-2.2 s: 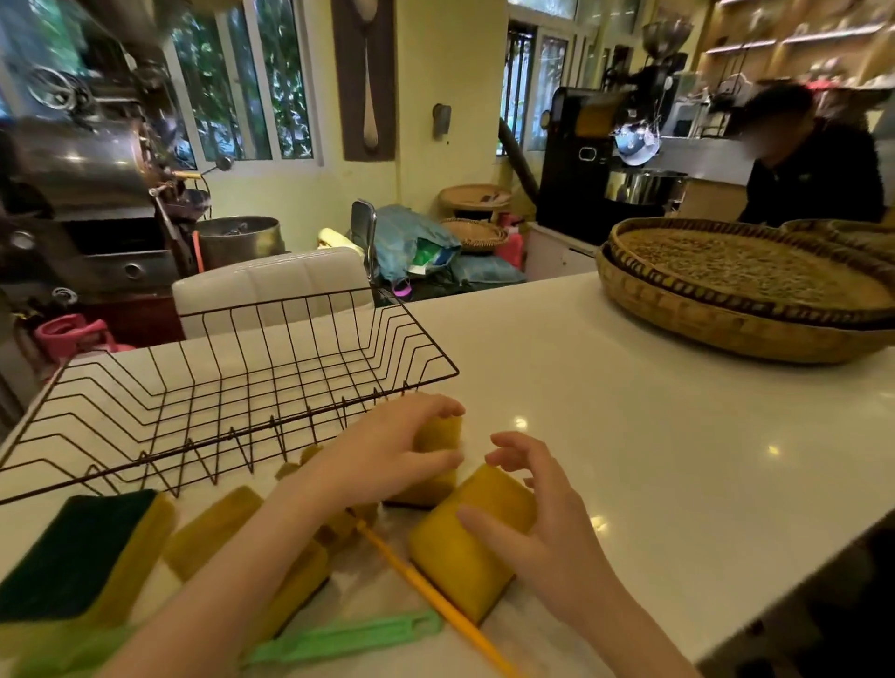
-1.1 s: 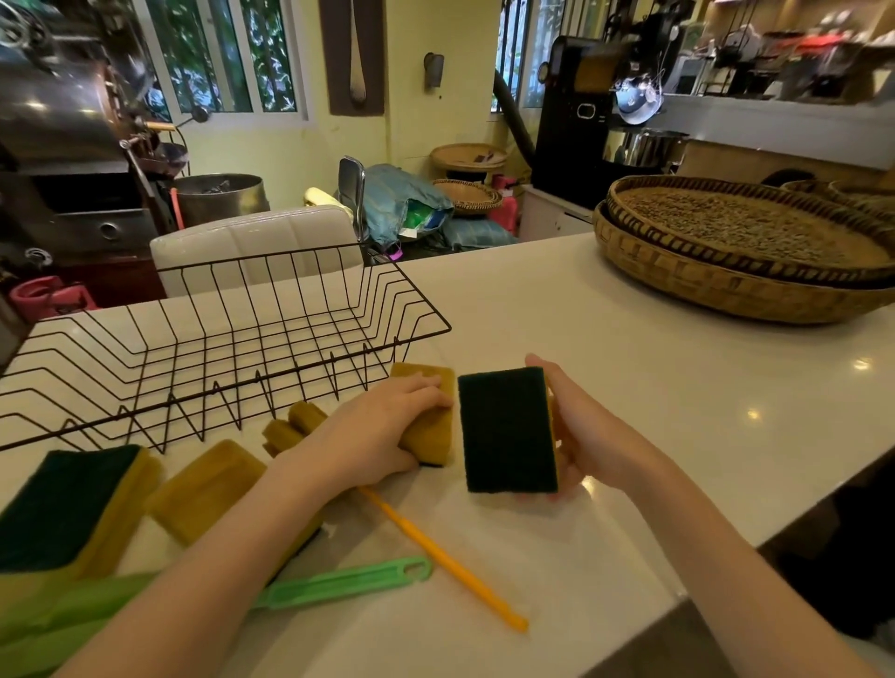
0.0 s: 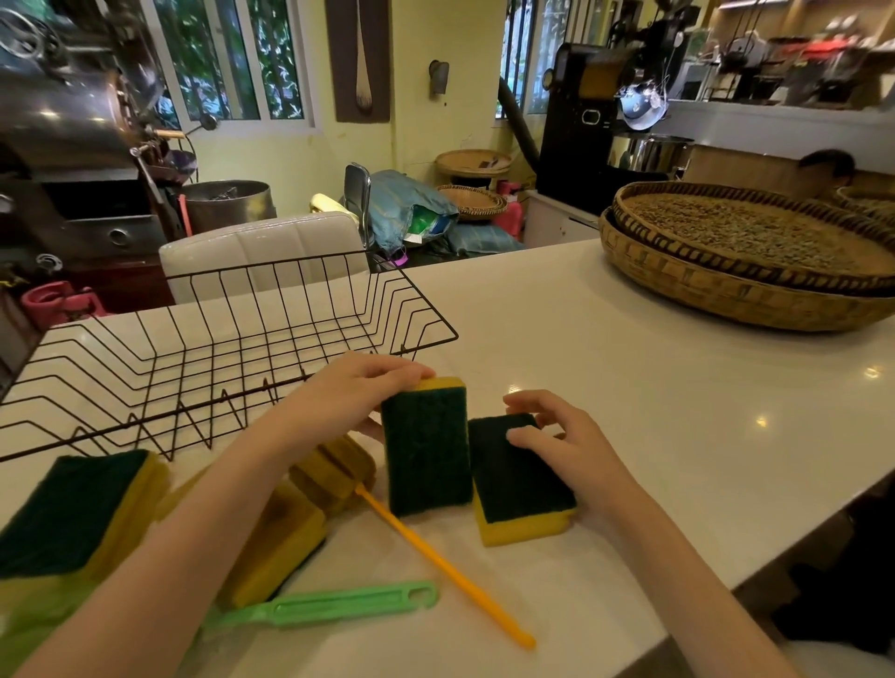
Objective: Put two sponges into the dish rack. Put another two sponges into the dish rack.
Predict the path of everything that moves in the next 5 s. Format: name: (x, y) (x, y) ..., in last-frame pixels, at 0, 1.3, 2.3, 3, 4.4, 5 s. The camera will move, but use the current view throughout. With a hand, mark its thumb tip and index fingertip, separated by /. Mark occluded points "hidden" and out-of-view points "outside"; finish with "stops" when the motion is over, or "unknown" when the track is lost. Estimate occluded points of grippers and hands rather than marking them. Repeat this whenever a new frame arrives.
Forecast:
yellow and green sponge: (427, 445) (442, 444) (176, 314) (163, 363) (164, 352) (164, 352)
yellow and green sponge: (520, 477) (526, 445) (267, 271) (225, 338) stops
left hand: (421, 367)/(445, 367) (455, 478)/(455, 397) (184, 337)/(182, 269) (164, 376)/(179, 328) (240, 363)/(242, 293) (159, 503)/(166, 418)
right hand: (504, 425)/(501, 396) (537, 492)/(488, 408) (275, 301)/(257, 235) (227, 363)/(204, 314) (201, 324)/(186, 255) (209, 571)/(156, 444)

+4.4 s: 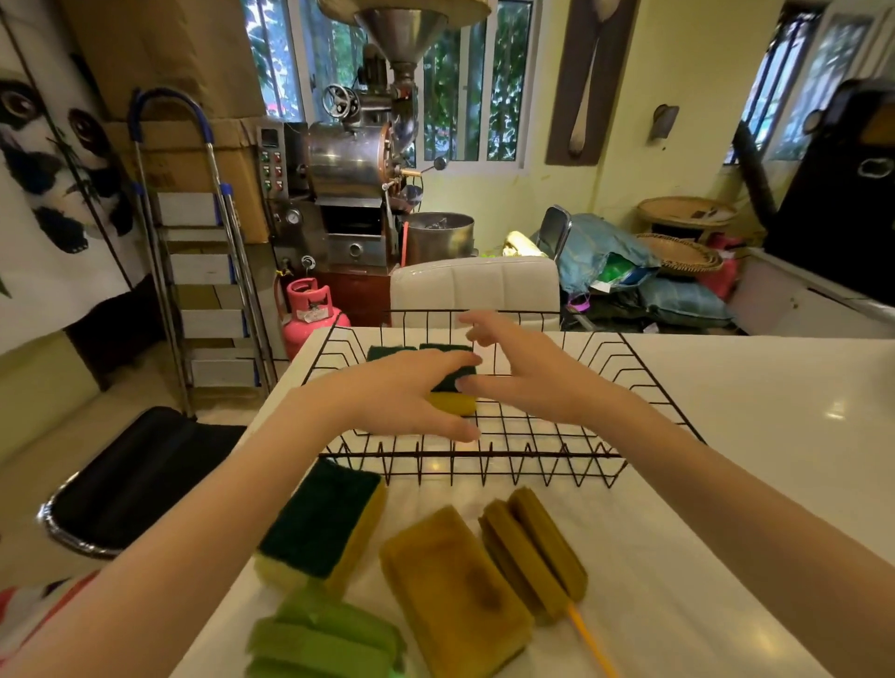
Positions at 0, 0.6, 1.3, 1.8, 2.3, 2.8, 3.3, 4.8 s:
yellow and green sponge: (323, 526) (323, 526) (335, 536) (328, 540) (319, 543) (315, 545) (333, 530) (508, 383)
yellow and green sponge: (454, 590) (454, 590) (449, 580) (430, 523) (414, 550) (417, 541) (457, 517) (563, 368)
left hand: (484, 432)/(490, 355) (412, 569)/(424, 476) (362, 598)/(385, 521) (353, 581)/(374, 524) (337, 577)/(360, 513) (308, 590)/(343, 532) (336, 565)/(357, 492) (529, 399)/(524, 358)
right hand: (454, 381)/(452, 311) (442, 667)/(418, 506) outside/(380, 599) (441, 533)/(435, 510) (402, 592)/(412, 538) (402, 623)/(378, 521) (453, 593)/(418, 498) (566, 378)/(552, 322)

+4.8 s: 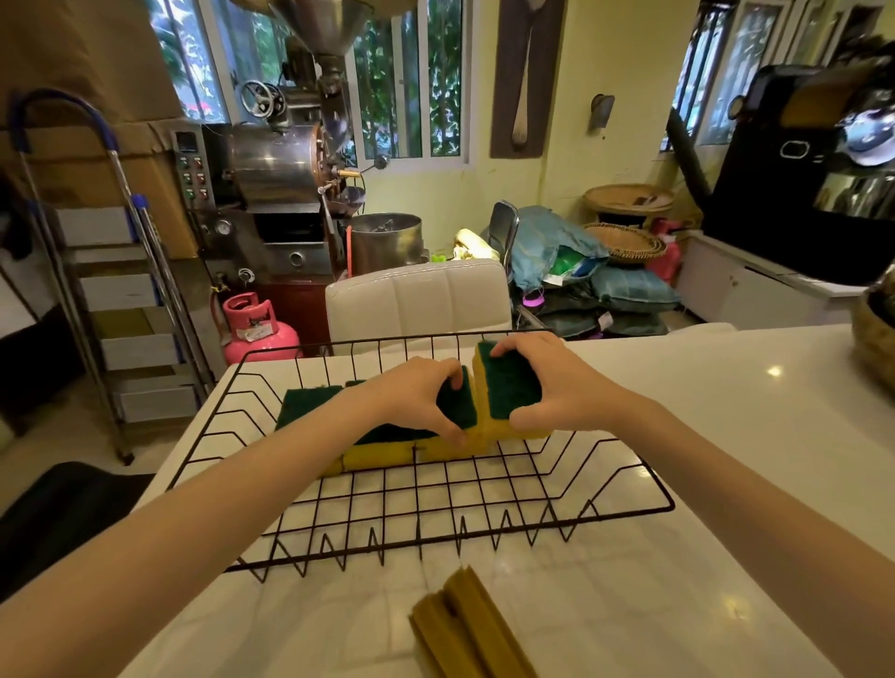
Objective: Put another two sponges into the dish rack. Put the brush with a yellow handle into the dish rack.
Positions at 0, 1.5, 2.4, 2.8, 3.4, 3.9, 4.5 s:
yellow and green sponge: (510, 389) (504, 418) stops
sponge brush with yellow handle: (473, 629) (473, 629) outside (549, 601) (445, 436) (400, 465) (392, 478)
left hand: (469, 439)/(463, 388) (446, 464)/(424, 397) outside/(556, 662) outside/(558, 625) (388, 491)/(408, 415) (340, 501)/(343, 458) (348, 499)/(345, 464)
right hand: (506, 415)/(489, 348) (491, 443)/(477, 388) outside outside (525, 462)/(511, 452) (475, 467)/(466, 477) (469, 475)/(453, 474)

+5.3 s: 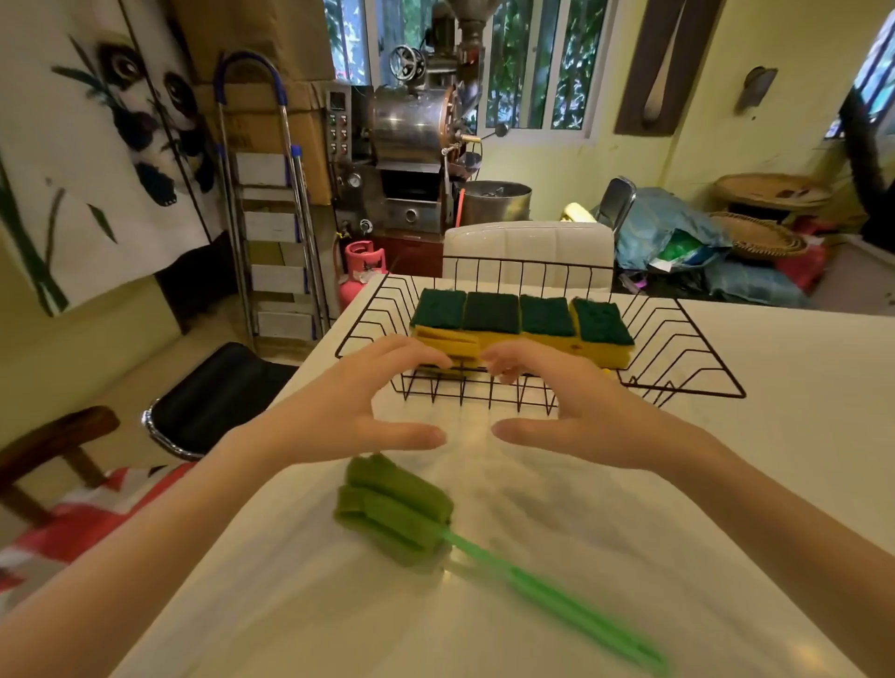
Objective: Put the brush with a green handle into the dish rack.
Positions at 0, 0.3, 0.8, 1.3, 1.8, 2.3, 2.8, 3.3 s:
sponge brush with green handle: (475, 551) (475, 551) (489, 539) (524, 368) (608, 236) (567, 286) (541, 369) (538, 385)
left hand: (456, 437)/(470, 358) (428, 561)/(459, 443) (418, 540)/(445, 471) (476, 372)/(485, 295) (536, 294)/(540, 261) (504, 320)/(520, 313) (484, 371)/(511, 363) (518, 355)/(509, 375)
right hand: (485, 422)/(470, 344) (484, 526)/(466, 451) (514, 574)/(491, 543) (565, 384)/(539, 368) (583, 280)/(578, 262) (566, 304)/(555, 302) (599, 369)/(590, 355) (588, 380)/(584, 368)

